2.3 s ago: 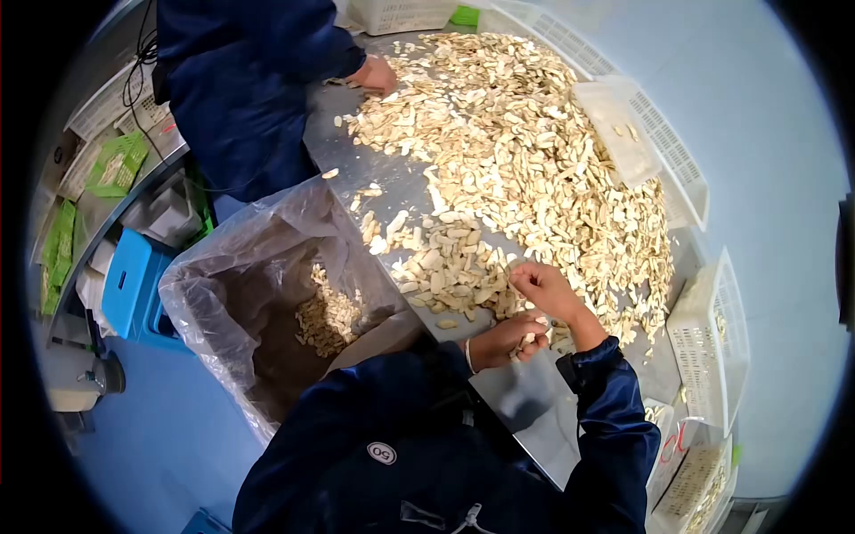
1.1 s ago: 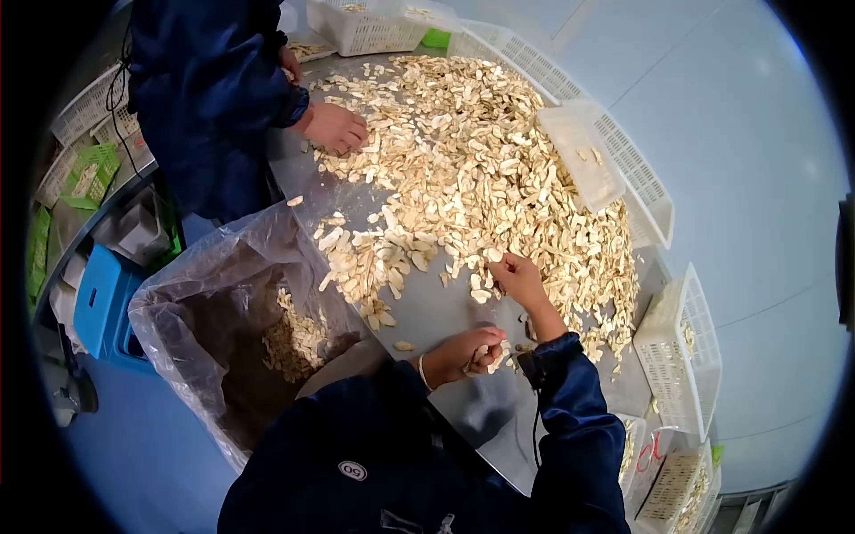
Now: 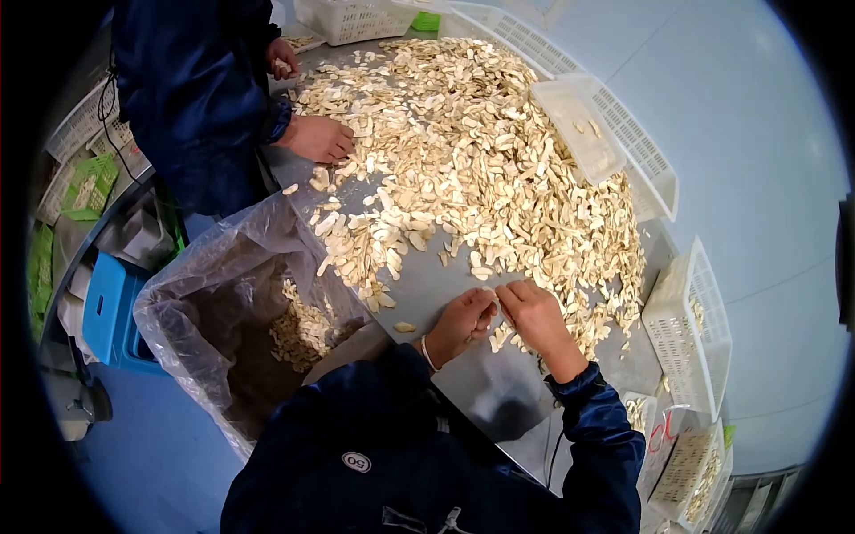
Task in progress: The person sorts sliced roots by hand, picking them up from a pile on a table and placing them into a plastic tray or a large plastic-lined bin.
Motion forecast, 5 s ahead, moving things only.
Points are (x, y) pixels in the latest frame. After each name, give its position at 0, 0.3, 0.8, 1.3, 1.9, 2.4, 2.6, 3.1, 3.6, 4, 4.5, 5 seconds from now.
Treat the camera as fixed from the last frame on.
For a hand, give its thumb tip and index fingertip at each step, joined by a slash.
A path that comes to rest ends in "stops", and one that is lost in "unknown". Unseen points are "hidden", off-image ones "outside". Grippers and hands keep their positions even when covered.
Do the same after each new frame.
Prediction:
handful of root slices: hidden hidden hidden hidden (485, 321) (480, 320) (479, 323) (484, 327) (479, 336) (481, 338) (480, 346) (479, 346)
small pale root slice: hidden hidden hidden hidden (472, 272) (468, 271) (473, 276) (472, 275) (457, 293) stops
left hand: (488, 291)/(490, 305) (489, 296)/(488, 304) (485, 293)/(488, 299) (498, 311)/(502, 317) (491, 303)/(502, 313) (485, 297)/(494, 306) (486, 298)/(496, 308) (489, 305)/(498, 313) (494, 310)/(499, 316) (497, 323)/(503, 321) (503, 334)/(505, 341) (505, 332)/(509, 340)
right hand: (509, 306)/(507, 299) (506, 305)/(507, 301) (501, 298)/(509, 296) (578, 205)/(572, 208) (504, 278)/(511, 278) (471, 265)/(481, 267) (472, 267)/(479, 268) (475, 268)/(476, 266) (479, 275)/(480, 269) (505, 250)/(497, 247) (472, 280)/(472, 271) (481, 262)/(473, 263)

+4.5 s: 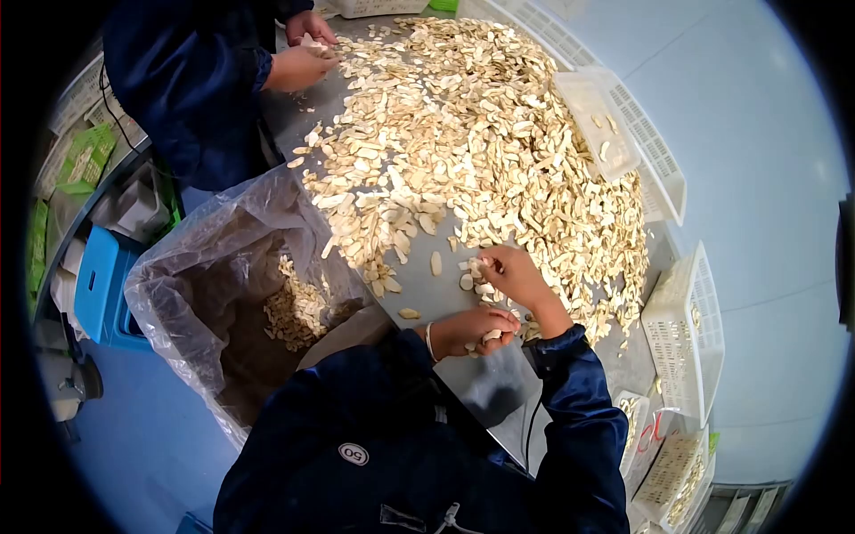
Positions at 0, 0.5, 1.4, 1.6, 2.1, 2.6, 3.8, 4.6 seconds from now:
left hand: (512, 328)/(513, 335) (514, 326)/(517, 333) (516, 340)/(520, 347) (517, 341)/(522, 347) (510, 348)/(517, 353) (515, 338)/(520, 345) stops
right hand: (483, 269)/(483, 260) (494, 251)/(485, 251) (529, 265)/(518, 257) (526, 258)/(519, 252) (471, 275)/(459, 259) (527, 255)/(522, 251) (512, 227)/(513, 223) (585, 196)/(575, 197)

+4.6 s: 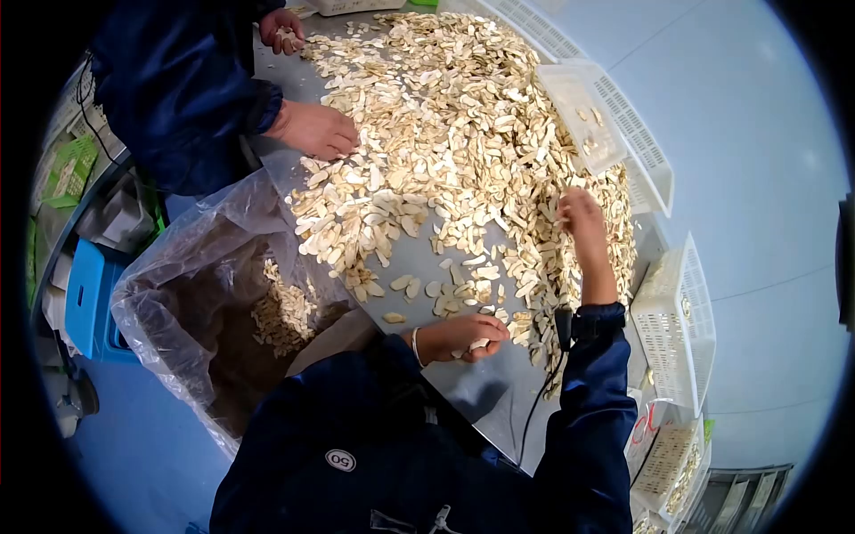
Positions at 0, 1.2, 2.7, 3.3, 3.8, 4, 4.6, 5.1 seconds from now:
thin root slice: hidden hidden hidden hidden (499, 278) (507, 281) (522, 287) (516, 276)
right hand: (570, 192)/(560, 193) (500, 279)/(500, 268) (475, 286)/(481, 281) (479, 293)/(488, 292) (503, 284)/(504, 283) (511, 285)/(510, 282) (523, 286)/(517, 284) (522, 278)/(514, 278)

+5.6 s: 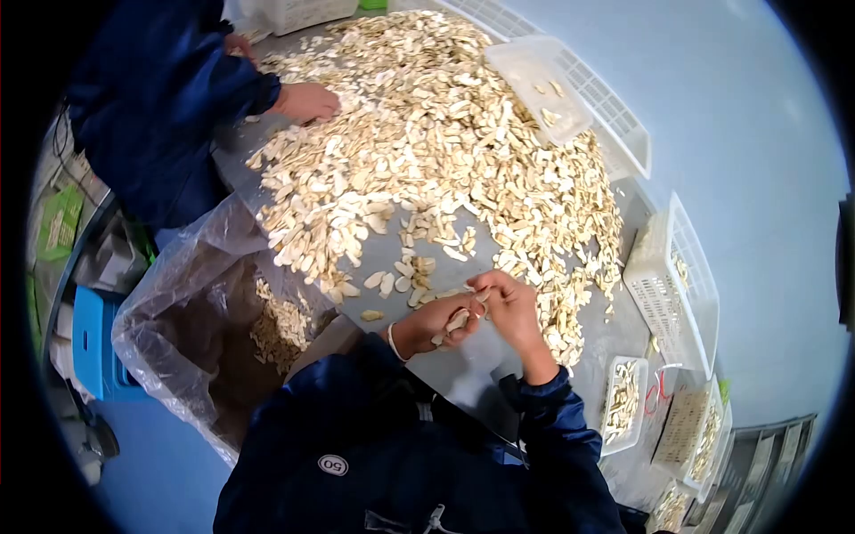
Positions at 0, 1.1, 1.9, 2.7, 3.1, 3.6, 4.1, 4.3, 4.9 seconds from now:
long pale root slice: hidden (491, 273) (487, 277) (520, 281) (537, 288) (489, 302) hidden hidden hidden
right hand: (489, 291)/(476, 286) (498, 286)/(497, 282) (494, 275)/(489, 285) (513, 286)/(506, 285) (532, 283)/(521, 287) (498, 291)/(498, 290) (505, 271)/(511, 267) (511, 266)/(514, 260) (517, 271)/(518, 262)

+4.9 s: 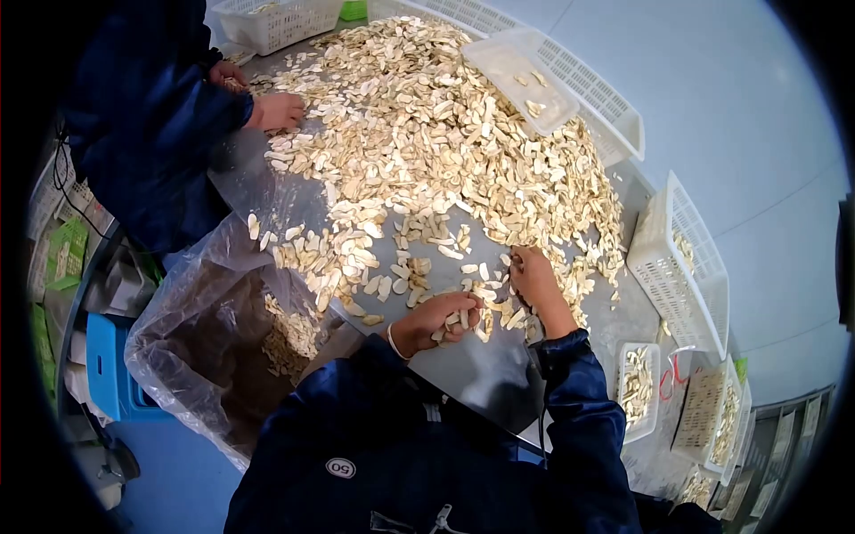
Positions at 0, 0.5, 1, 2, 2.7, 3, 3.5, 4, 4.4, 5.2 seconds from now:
left hand: (471, 300)/(478, 309) (471, 298)/(480, 308) (469, 292)/(481, 304) (464, 287)/(477, 299) (460, 282)/(477, 299) (460, 284)/(475, 298) (458, 301)/(475, 300) (459, 286)/(470, 301) stops
right hand: (514, 264)/(514, 255) (519, 268)/(524, 268) (506, 261)/(513, 257) (498, 299)/(499, 296) (496, 289)/(494, 288) (485, 315)/(483, 304) (466, 324)/(464, 313) (476, 293)/(472, 297) (507, 288)/(507, 278) (508, 304)/(507, 301)

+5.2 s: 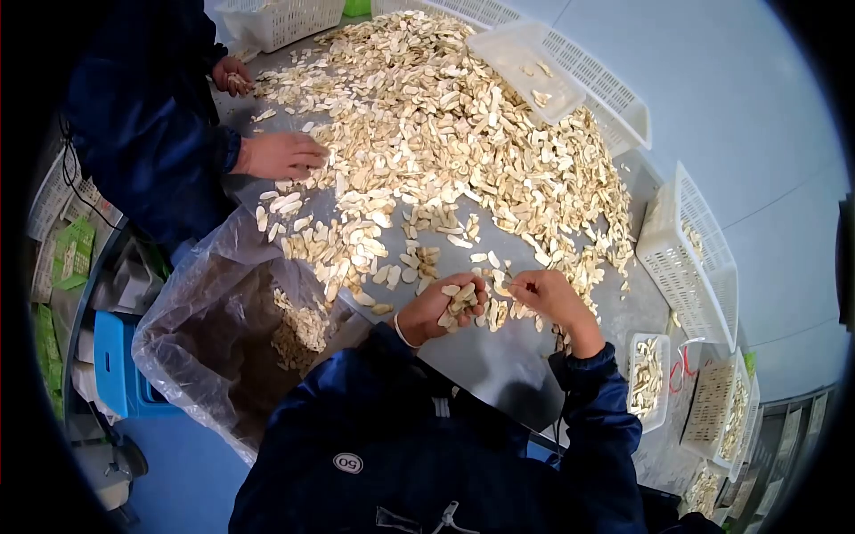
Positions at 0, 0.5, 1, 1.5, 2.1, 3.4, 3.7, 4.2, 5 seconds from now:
handful of root slices: (458, 302) (457, 303) (457, 304) (457, 301) (458, 306) (634, 318) (680, 370) hidden hidden
left hand: (469, 273)/(481, 287) (469, 274)/(482, 287) (465, 270)/(484, 286) (457, 261)/(489, 280) (466, 265)/(500, 289) (646, 291)/(647, 305) (704, 323)/(684, 320) (522, 238)/(521, 239) (461, 285)/(466, 274)
right hand: (518, 291)/(516, 289) (527, 233)/(522, 227) (480, 299)/(473, 286) (516, 298)/(517, 286) (533, 332)/(531, 323) (530, 336)/(528, 328) (536, 346)/(536, 333) (578, 315)/(583, 302) (526, 324)/(528, 312)

